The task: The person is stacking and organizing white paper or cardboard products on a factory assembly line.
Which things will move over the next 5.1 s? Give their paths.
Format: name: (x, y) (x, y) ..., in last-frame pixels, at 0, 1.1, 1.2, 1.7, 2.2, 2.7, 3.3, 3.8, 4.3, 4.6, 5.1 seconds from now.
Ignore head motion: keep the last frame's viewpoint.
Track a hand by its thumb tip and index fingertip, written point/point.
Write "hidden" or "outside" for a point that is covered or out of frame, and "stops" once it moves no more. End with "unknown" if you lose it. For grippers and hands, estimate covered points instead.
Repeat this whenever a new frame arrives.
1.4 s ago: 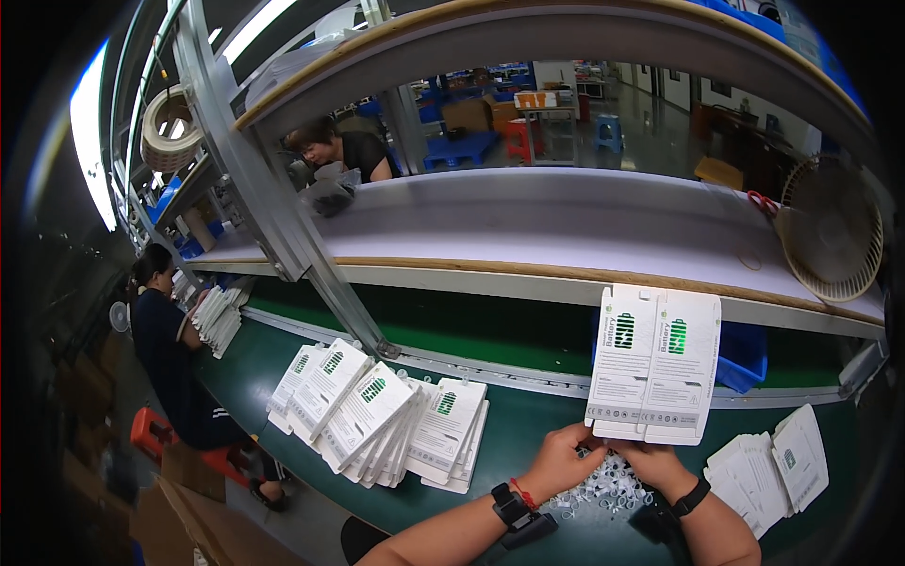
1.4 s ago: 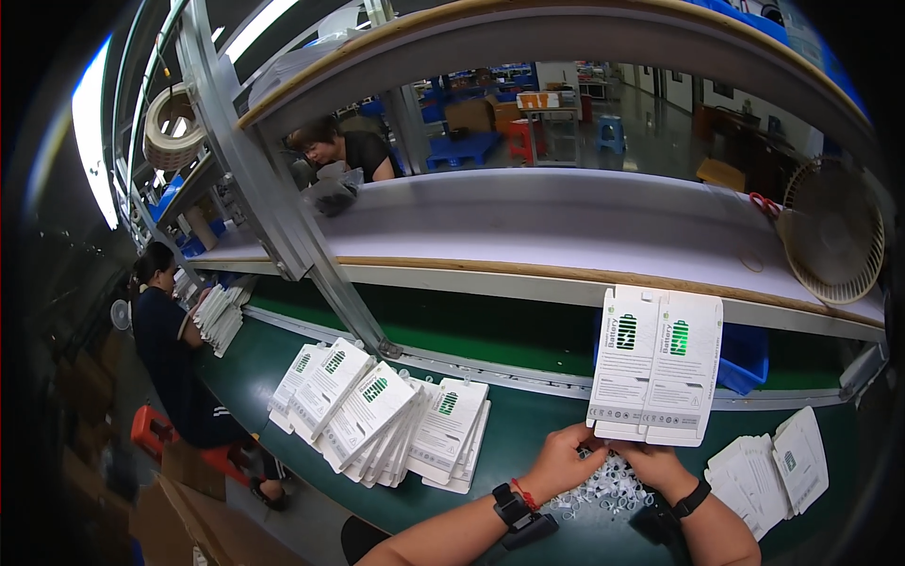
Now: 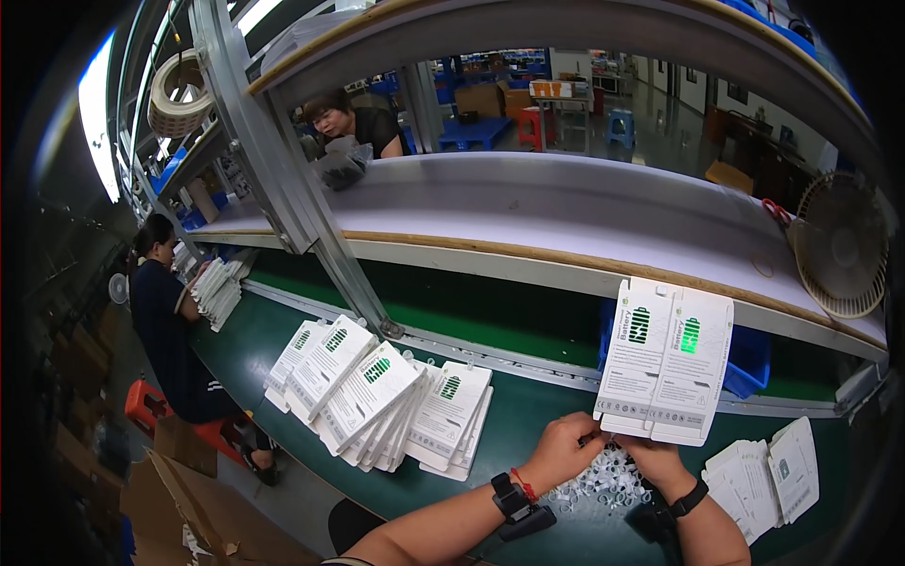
flat white battery carton with green logos: (666, 361) (668, 361) (668, 362) (671, 362) (670, 365) (671, 379) stops
left hand: (602, 438)/(607, 426) (610, 440)/(611, 427) (610, 440)/(612, 427) (615, 447)/(616, 431) (611, 447)/(615, 432) (607, 452)/(608, 438) (611, 450)/(610, 440) (614, 452)/(617, 440) (609, 454)/(615, 437) stops
right hand: (616, 440)/(619, 415) (621, 439)/(626, 414) (621, 439)/(626, 416) (621, 445)/(622, 422) (622, 446)/(619, 427) (625, 458)/(626, 439) (627, 461)/(630, 445) stops

